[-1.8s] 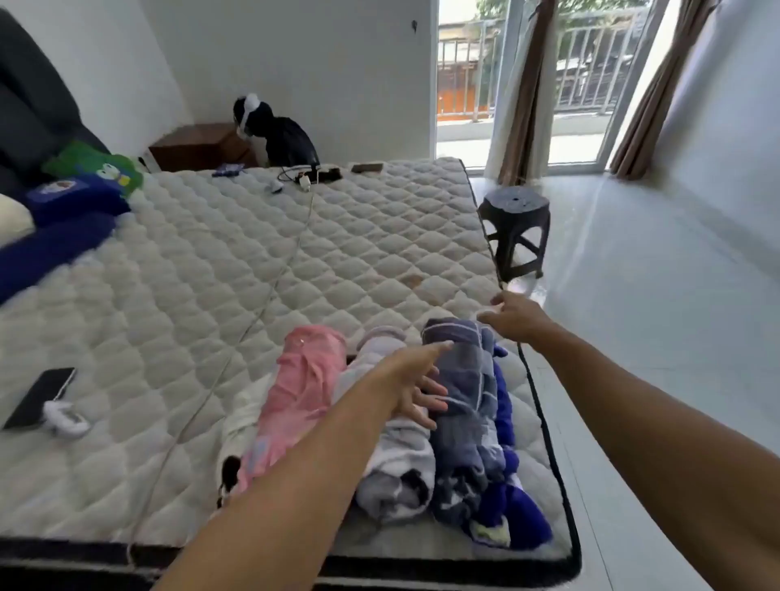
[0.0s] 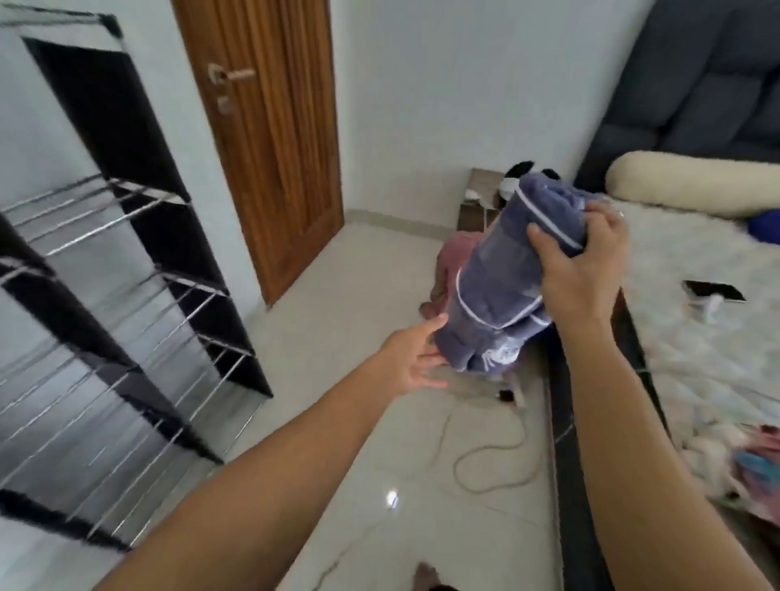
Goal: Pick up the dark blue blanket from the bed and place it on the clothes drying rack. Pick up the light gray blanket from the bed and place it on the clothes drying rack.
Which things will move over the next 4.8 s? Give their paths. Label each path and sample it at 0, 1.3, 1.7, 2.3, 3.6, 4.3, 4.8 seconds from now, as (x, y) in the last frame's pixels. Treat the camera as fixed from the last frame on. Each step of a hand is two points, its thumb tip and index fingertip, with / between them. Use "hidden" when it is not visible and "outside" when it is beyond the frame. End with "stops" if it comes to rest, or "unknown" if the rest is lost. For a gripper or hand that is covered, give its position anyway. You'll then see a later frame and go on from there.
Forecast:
dark blue patterned blanket: (512, 274) (119, 154) (123, 182) (114, 177) hidden hidden hidden
left hand: (447, 320)/(454, 333) (122, 164)/(125, 180) (108, 172)/(120, 195) (111, 178)/(103, 177) (531, 432)/(523, 431) outside outside
right hand: (532, 228)/(556, 225) (21, 78)/(35, 69) (92, 147)/(102, 143) (93, 144)/(95, 135) (602, 506)/(602, 507) outside outside

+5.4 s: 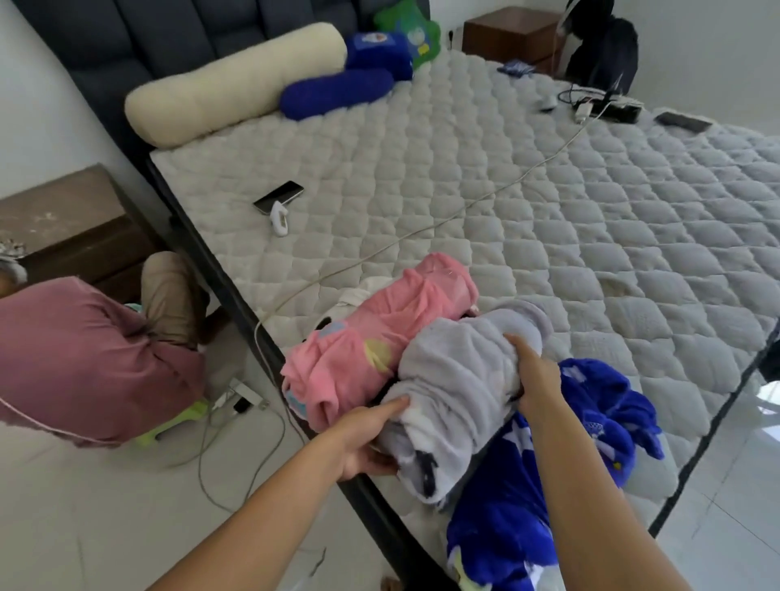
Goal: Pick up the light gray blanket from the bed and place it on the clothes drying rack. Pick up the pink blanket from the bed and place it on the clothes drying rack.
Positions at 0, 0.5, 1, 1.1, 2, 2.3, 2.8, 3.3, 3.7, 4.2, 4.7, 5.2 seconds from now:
light gray fluffy blanket: (461, 390) (300, 440) outside outside hidden hidden hidden hidden hidden hidden hidden hidden
left hand: (415, 399)/(409, 417) (199, 496)/(223, 484) outside outside unknown
right hand: (508, 333)/(516, 355) (348, 385)/(380, 381) outside outside unknown

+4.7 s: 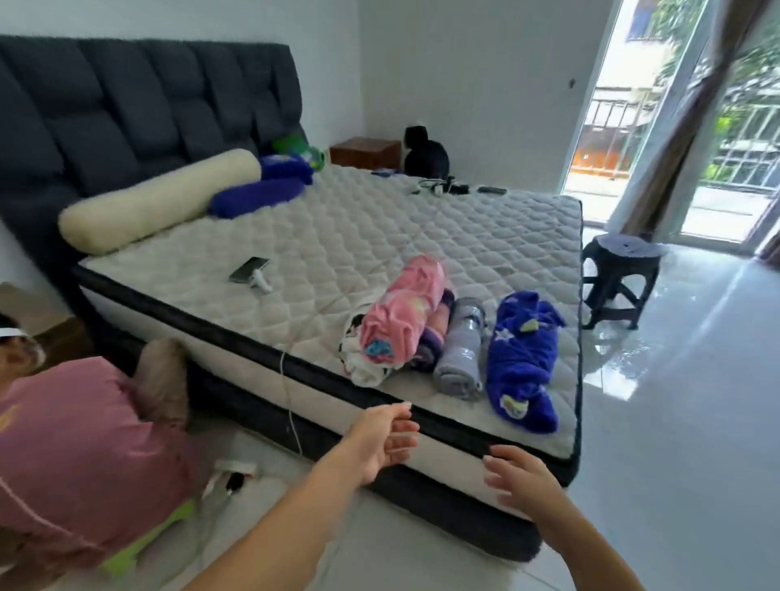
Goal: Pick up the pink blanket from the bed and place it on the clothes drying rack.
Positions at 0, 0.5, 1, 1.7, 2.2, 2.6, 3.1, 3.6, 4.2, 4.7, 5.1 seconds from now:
pink blanket: (405, 311) (405, 311) (415, 332) (413, 333) (358, 300) (155, 412) hidden hidden hidden hidden hidden
left hand: (409, 405)/(411, 417) (386, 327)/(392, 344) (365, 308)/(375, 321) (378, 304)/(389, 319) (335, 325)/(345, 328) outside unknown
right hand: (484, 461)/(485, 455) (450, 325)/(452, 324) (418, 269)/(433, 267) (420, 271)/(438, 271) (373, 235)/(381, 228) (183, 312)/(181, 272) unknown

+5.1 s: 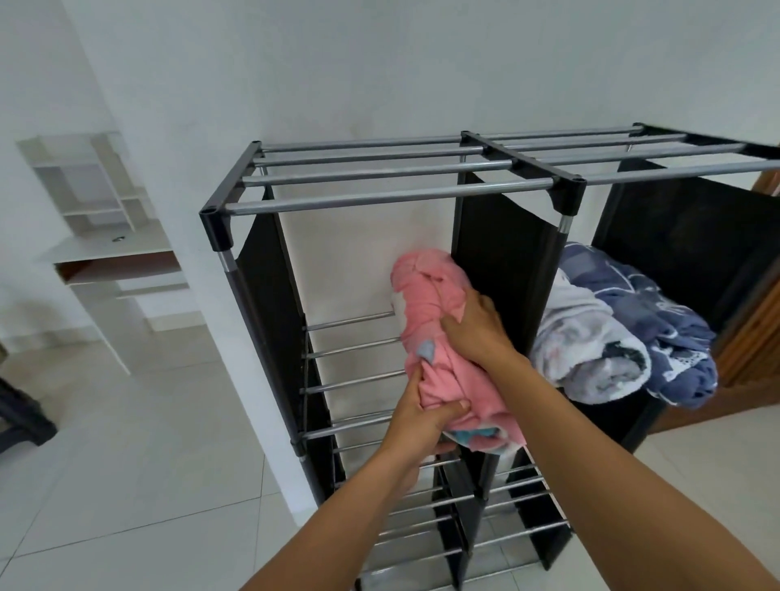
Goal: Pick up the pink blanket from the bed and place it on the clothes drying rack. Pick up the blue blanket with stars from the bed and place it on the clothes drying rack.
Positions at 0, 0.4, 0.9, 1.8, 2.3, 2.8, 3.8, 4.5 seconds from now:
pink blanket: (447, 347) (449, 345) (460, 360) stops
left hand: (468, 405)/(445, 360) (480, 414)/(437, 371) outside unknown
right hand: (445, 316)/(468, 285) (480, 384)/(485, 351) outside unknown

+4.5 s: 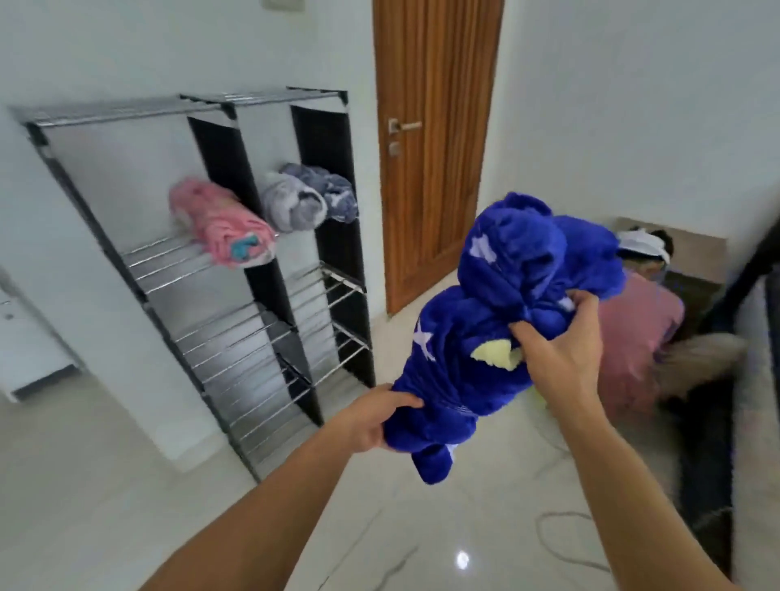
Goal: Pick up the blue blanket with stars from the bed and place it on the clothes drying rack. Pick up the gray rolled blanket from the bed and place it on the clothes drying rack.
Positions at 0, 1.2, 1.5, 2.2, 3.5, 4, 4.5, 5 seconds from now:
blue blanket with stars: (494, 329) (158, 228) (152, 221) (153, 233) (188, 272) stops
left hand: (426, 405)/(426, 394) (177, 277)/(170, 272) (170, 250)/(149, 241) (168, 258)/(145, 239) (373, 313)/(370, 316) (674, 459)/(664, 456) outside outside
right hand: (514, 321)/(552, 294) (144, 186)/(147, 160) (128, 173)/(139, 150) (152, 220)/(151, 201) (437, 340)/(438, 331) outside outside outside

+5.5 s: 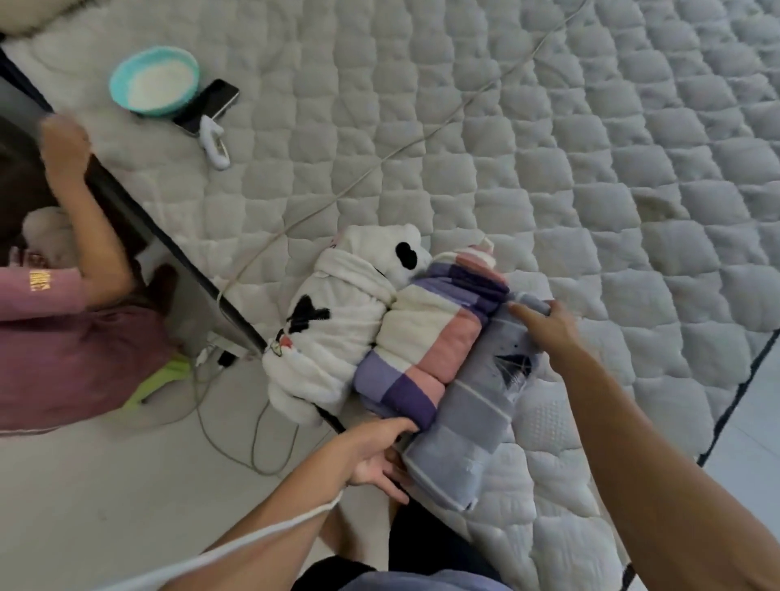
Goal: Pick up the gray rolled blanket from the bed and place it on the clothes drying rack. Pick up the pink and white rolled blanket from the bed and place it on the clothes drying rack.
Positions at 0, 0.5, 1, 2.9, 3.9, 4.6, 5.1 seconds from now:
gray rolled blanket with sailboat print: (479, 400) (483, 434) outside outside outside outside hidden
left hand: (419, 434)/(417, 445) (426, 469)/(419, 472) outside outside outside outside outside
right hand: (508, 301)/(532, 306) (531, 335)/(554, 335) outside/(237, 492) outside outside outside outside

